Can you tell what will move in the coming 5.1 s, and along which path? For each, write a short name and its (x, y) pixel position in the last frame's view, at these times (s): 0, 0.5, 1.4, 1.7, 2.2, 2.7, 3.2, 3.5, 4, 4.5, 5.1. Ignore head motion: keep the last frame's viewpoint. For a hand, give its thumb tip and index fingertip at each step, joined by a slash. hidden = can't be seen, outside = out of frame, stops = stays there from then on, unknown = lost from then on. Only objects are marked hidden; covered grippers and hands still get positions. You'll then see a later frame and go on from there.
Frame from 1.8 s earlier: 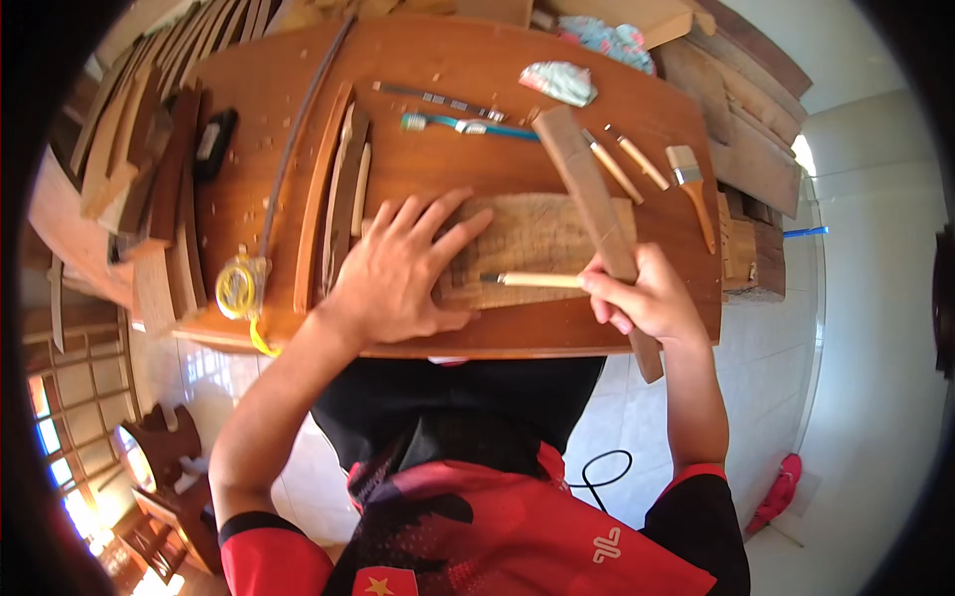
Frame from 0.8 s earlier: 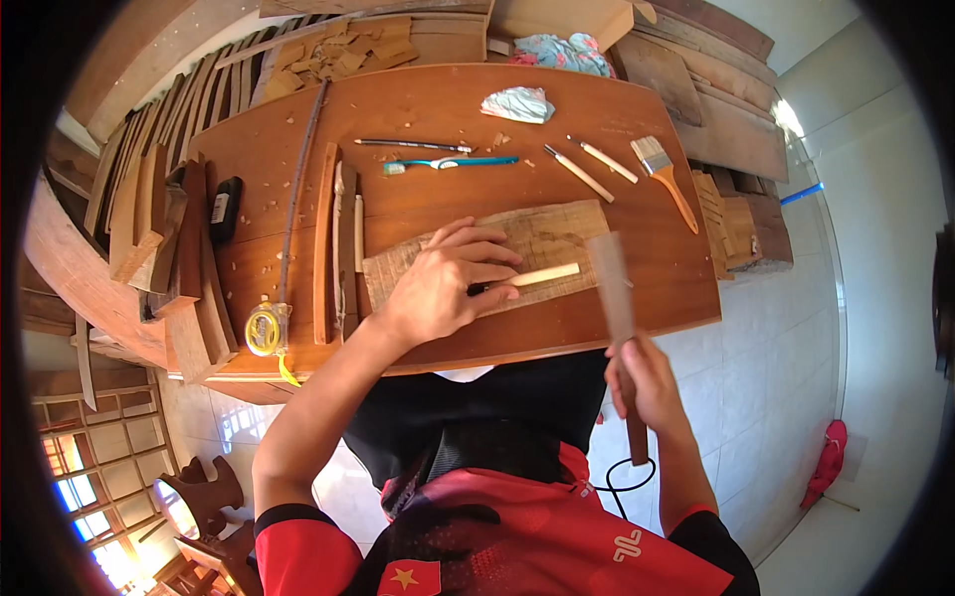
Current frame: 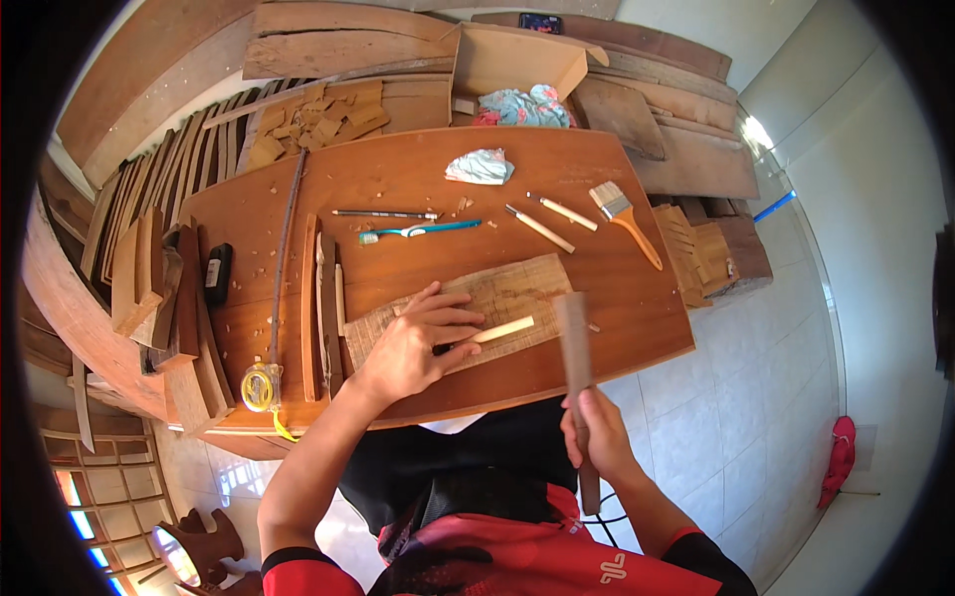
long curved wooden stick (mallet): (580, 399) (580, 400) (584, 398) (585, 399) (557, 406) (561, 403) (570, 393) (557, 393) (586, 382) (554, 286) (527, 282)
left hand: (474, 351)/(476, 331) (472, 349)/(473, 331) (448, 388)/(431, 291) (435, 383)/(412, 300) (431, 378)/(411, 298) (432, 381)/(411, 300) (431, 379)/(411, 298) (429, 380)/(407, 300) (429, 381)/(410, 301) (426, 383)/(429, 321) (436, 376)/(418, 309)
right hand: (587, 391)/(567, 405) (591, 384)/(567, 398) (600, 386)/(572, 403) (601, 389)/(571, 401) (574, 397)/(547, 415) (577, 395)/(550, 415) (586, 382)/(560, 401) (571, 386)/(546, 410) (595, 371)/(568, 391) (566, 304)/(584, 287) (520, 332)/(534, 333)

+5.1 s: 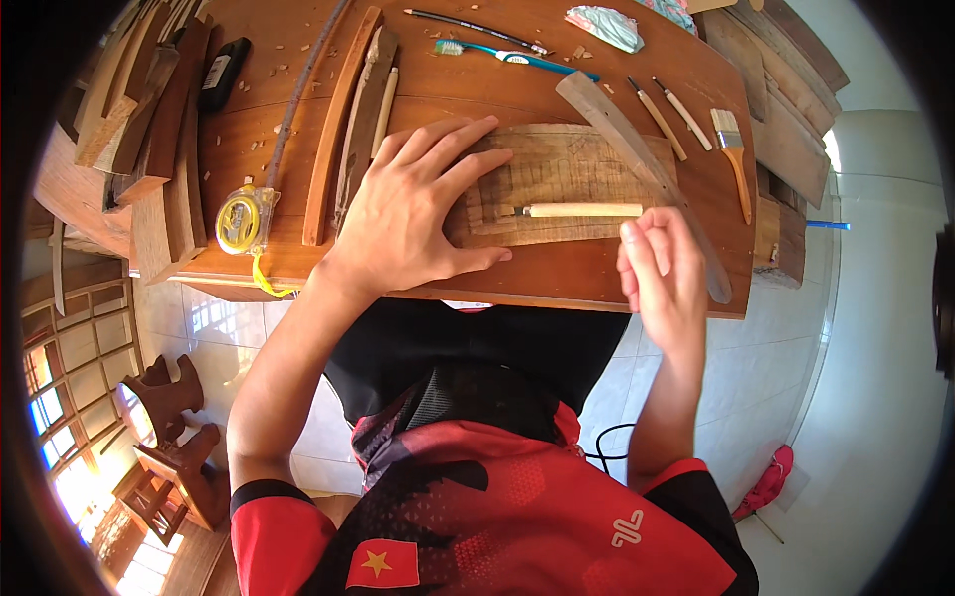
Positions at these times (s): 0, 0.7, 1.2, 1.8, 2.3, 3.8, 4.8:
carving chisel with pale wooden handle: (579, 210) (583, 211) (583, 213) (582, 213) (569, 209) (617, 162) (615, 164)
right hand: (624, 226)/(634, 233) (609, 207)/(609, 203) (608, 211)/(612, 205) (606, 215)/(609, 203) (581, 213)/(598, 192) (667, 160)/(646, 149) (664, 164)/(650, 154)

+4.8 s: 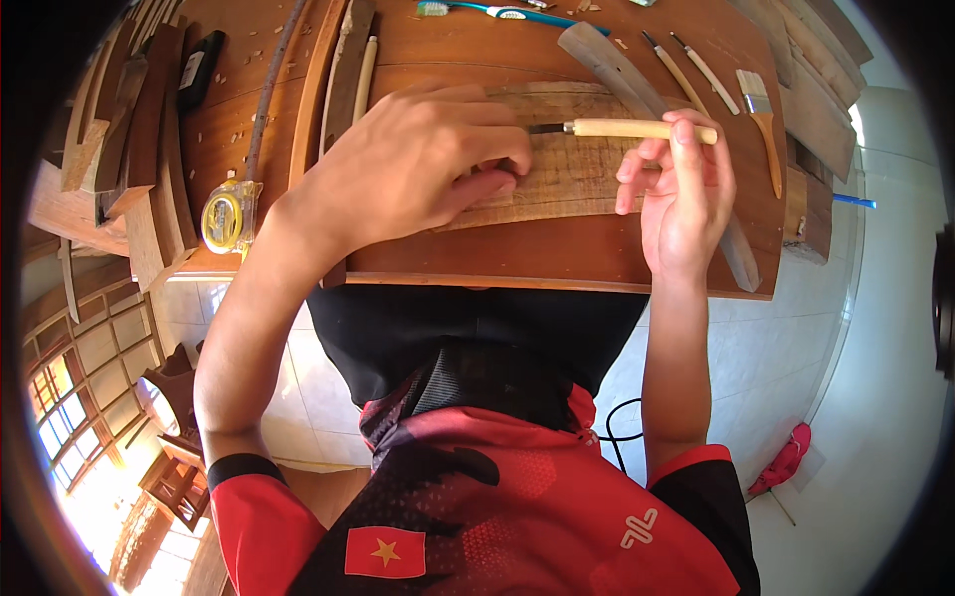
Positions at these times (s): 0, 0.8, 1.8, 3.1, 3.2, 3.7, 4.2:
carving chisel with pale wooden handle: (624, 128) (616, 149) (607, 166) stops
left hand: (492, 179)/(506, 164) (476, 193)/(487, 176) (472, 189)/(483, 174) (470, 206)/(482, 189) (475, 203)/(487, 186) (461, 219)/(474, 203) (379, 47)/(396, 20)
right hand: (683, 127)/(666, 116) (661, 138)/(653, 126) (645, 149)/(639, 142) stops

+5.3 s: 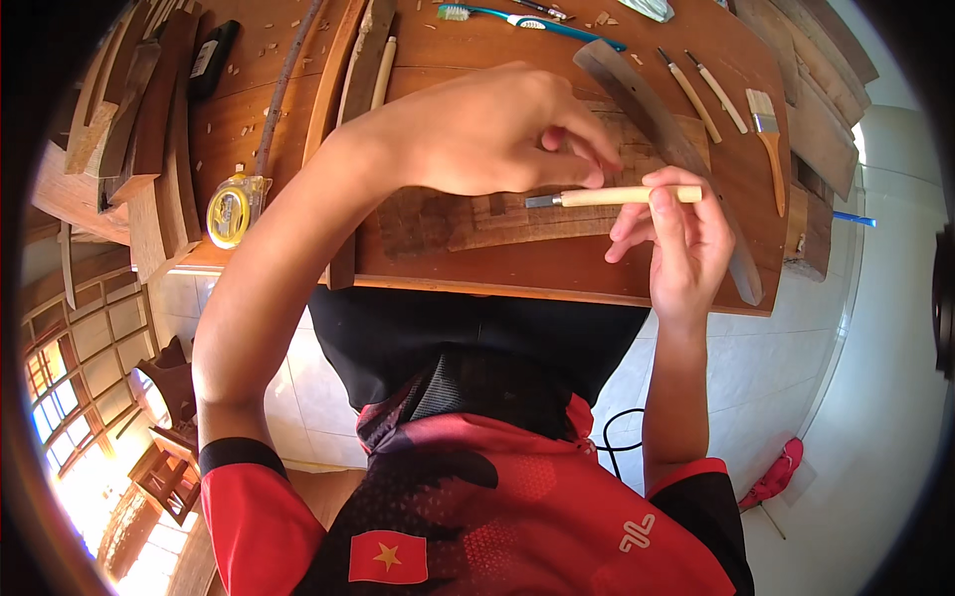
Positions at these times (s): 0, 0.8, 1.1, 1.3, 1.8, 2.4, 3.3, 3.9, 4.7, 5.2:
long curved wooden stick (mallet): (689, 156) (689, 156) (690, 163) (683, 155) (706, 289) (716, 282) (675, 285) (679, 271) stops
carving chisel with pale wooden handle: (613, 195) (607, 205) (602, 203) (602, 199) (595, 201) (596, 201) (600, 193) (459, 160) (433, 160) (467, 181)
left hand: (581, 176)/(600, 161) (587, 212)/(597, 197) (587, 207)/(596, 194) (584, 203)/(594, 193) (580, 205)/(590, 191) (572, 201)/(586, 191) (565, 193)/(570, 183) (466, 203)/(484, 164) (447, 186)/(465, 171) (463, 199)/(498, 183)
right hand: (658, 191)/(643, 179) (676, 230)/(678, 196) (712, 231)/(741, 206) (703, 228)/(728, 204) (685, 349)/(671, 331) (684, 352)/(671, 330) (658, 351)/(643, 334) (665, 336)/(645, 321) stops

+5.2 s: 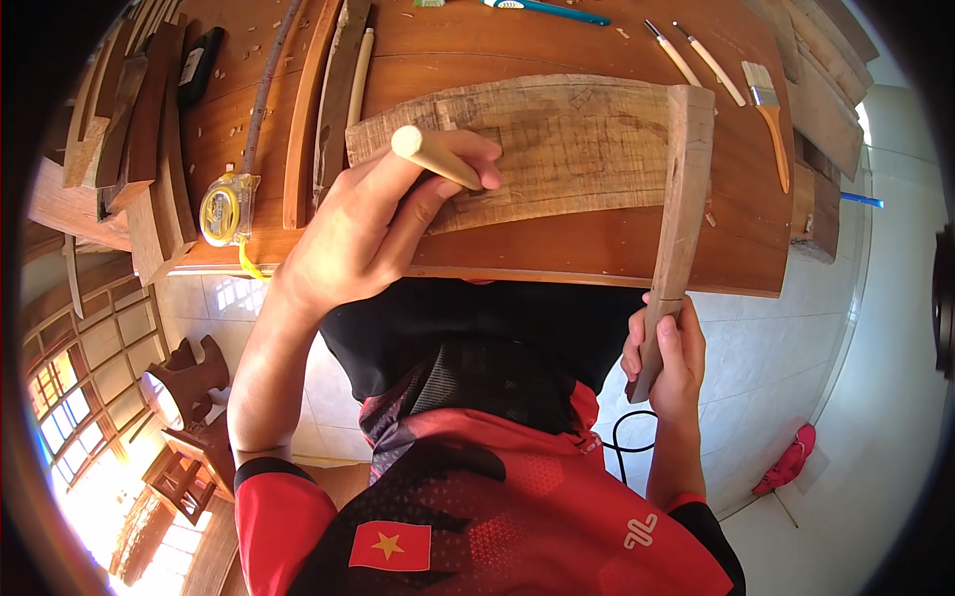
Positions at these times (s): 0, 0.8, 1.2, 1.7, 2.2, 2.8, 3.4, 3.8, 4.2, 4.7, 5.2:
long curved wooden stick (mallet): (676, 243) (670, 155) (758, 150) (715, 146) (689, 153) (689, 139) (539, 187) (659, 149) (657, 151) (630, 148) (605, 135)
carving chisel with pale wooden handle: (445, 162) (512, 168) (516, 178) (424, 146) (452, 181) (470, 166) (420, 192) (417, 154) (410, 148) (439, 136) (458, 135)
left hand: (443, 181)/(476, 162) (469, 192)/(497, 168) (477, 191)/(504, 166) (442, 175)/(459, 155) (448, 186)/(475, 182) (453, 187)/(478, 182) (443, 200)/(450, 176) (446, 195)/(446, 176) (425, 180)/(445, 157) (435, 180)/(457, 158) (453, 184)/(462, 165)
right hand: (665, 314)/(647, 298) (678, 331)/(702, 286) (683, 343)/(714, 297) (697, 301)/(689, 274) (685, 293)/(675, 268) (685, 306)/(686, 265) (637, 329)/(660, 285) (661, 307)/(659, 269) (659, 300)/(654, 267) (664, 309)/(662, 274) (656, 300)/(665, 253)

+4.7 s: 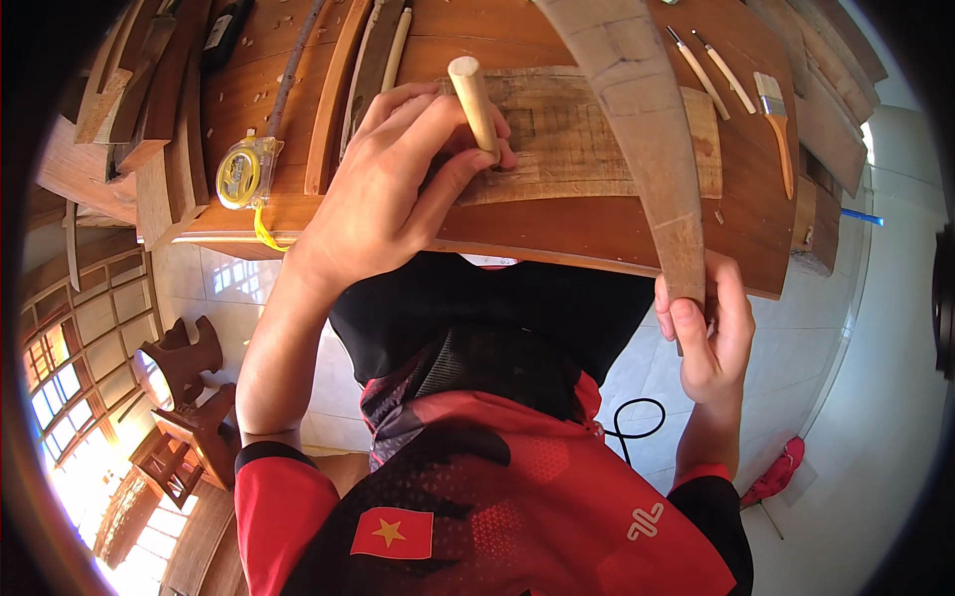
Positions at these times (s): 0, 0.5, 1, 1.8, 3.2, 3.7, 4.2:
long curved wooden stick (mallet): (652, 142) (631, 126) (695, 117) (638, 111) (644, 110) (608, 115) (577, 87)
carving chisel with pale wooden handle: (477, 112) (496, 113) (510, 116) (479, 94) (449, 106) (465, 143) (483, 255)
left hand: (469, 154)/(493, 134) (487, 159)/(498, 141) (485, 154)/(495, 137) (484, 138)/(491, 116) (472, 159)/(483, 131) (465, 166)/(474, 150) (466, 291)/(477, 276)
right hand: (678, 294)/(676, 262) (673, 282)/(681, 240) (683, 265)/(703, 220) (674, 211)/(664, 183) (674, 206)/(664, 174) (633, 219)/(630, 193) (558, 170)/(602, 148)

